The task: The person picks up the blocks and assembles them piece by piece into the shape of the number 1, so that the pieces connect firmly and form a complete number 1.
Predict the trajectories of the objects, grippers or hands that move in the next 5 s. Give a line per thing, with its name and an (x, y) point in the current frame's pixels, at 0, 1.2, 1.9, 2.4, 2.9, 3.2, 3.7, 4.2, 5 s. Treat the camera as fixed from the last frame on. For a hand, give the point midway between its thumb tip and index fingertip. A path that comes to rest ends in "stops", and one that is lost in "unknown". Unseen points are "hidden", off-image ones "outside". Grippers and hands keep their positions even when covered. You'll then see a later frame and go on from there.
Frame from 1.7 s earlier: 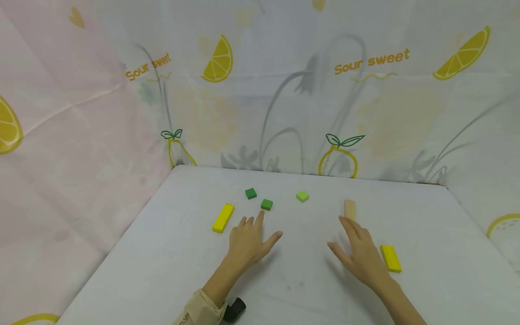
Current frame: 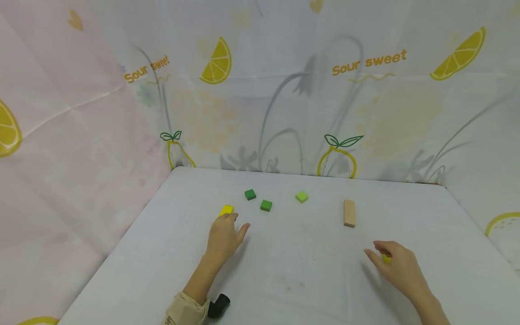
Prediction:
long yellow block: (225, 213) (225, 213) (225, 213) (223, 218) (222, 218) (223, 218) (226, 219) (227, 220) (239, 225)
left hand: (238, 222) (217, 221) (217, 226) (218, 225) (218, 225) (217, 226) (217, 226) (217, 227) (228, 229)
right hand: (366, 250) (379, 251) (390, 251) (398, 249) stops

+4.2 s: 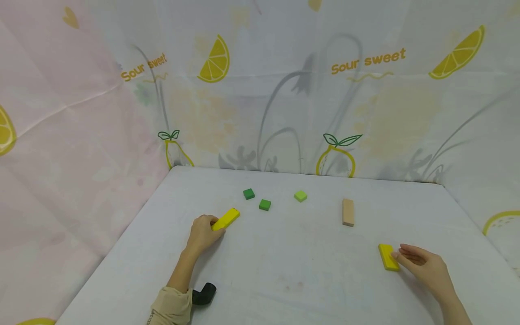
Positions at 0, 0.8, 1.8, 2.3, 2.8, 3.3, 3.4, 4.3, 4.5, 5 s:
long yellow block: (225, 220) (237, 225) (253, 231) (262, 236) (272, 241) (279, 247) (281, 251) (284, 256) (285, 256) (287, 260)
left hand: (216, 226) (226, 228) (243, 234) (251, 238) (261, 244) (268, 250) (269, 252) (274, 257) (274, 258) (277, 261)

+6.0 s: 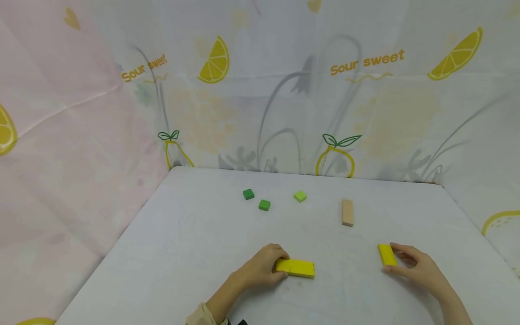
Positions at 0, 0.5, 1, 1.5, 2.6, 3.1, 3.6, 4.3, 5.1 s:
short yellow block: (388, 256) (387, 256) (387, 256) (387, 256) (384, 256) (384, 255) (381, 254) (349, 242) (330, 239)
right hand: (386, 258) (385, 257) (384, 257) (384, 257) (382, 257) (382, 257) (377, 257) (345, 244) (327, 240)

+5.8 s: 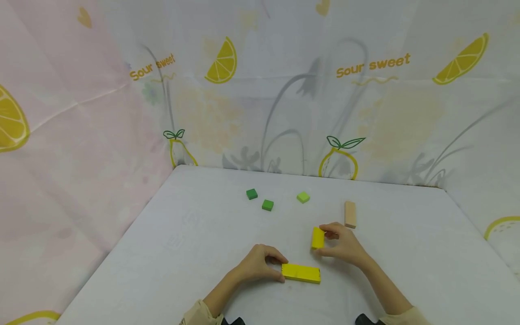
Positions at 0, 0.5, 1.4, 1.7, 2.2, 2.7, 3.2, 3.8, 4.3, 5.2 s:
short yellow block: (318, 239) (311, 241) (305, 248) (304, 248) (303, 250) stops
right hand: (314, 240) (307, 242) (300, 250) stops

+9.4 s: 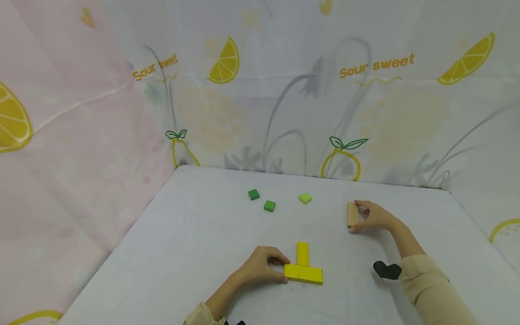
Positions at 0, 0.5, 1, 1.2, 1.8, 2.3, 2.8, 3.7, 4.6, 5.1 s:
plain wooden block: (353, 215) (352, 215) (351, 216) (350, 216) (347, 215) (342, 216) (340, 216) (327, 217) (322, 217) (319, 218)
right hand: (349, 216) (348, 216) (347, 216) (347, 217) (343, 216) (340, 216) (336, 216) (324, 217) (319, 218) (316, 218)

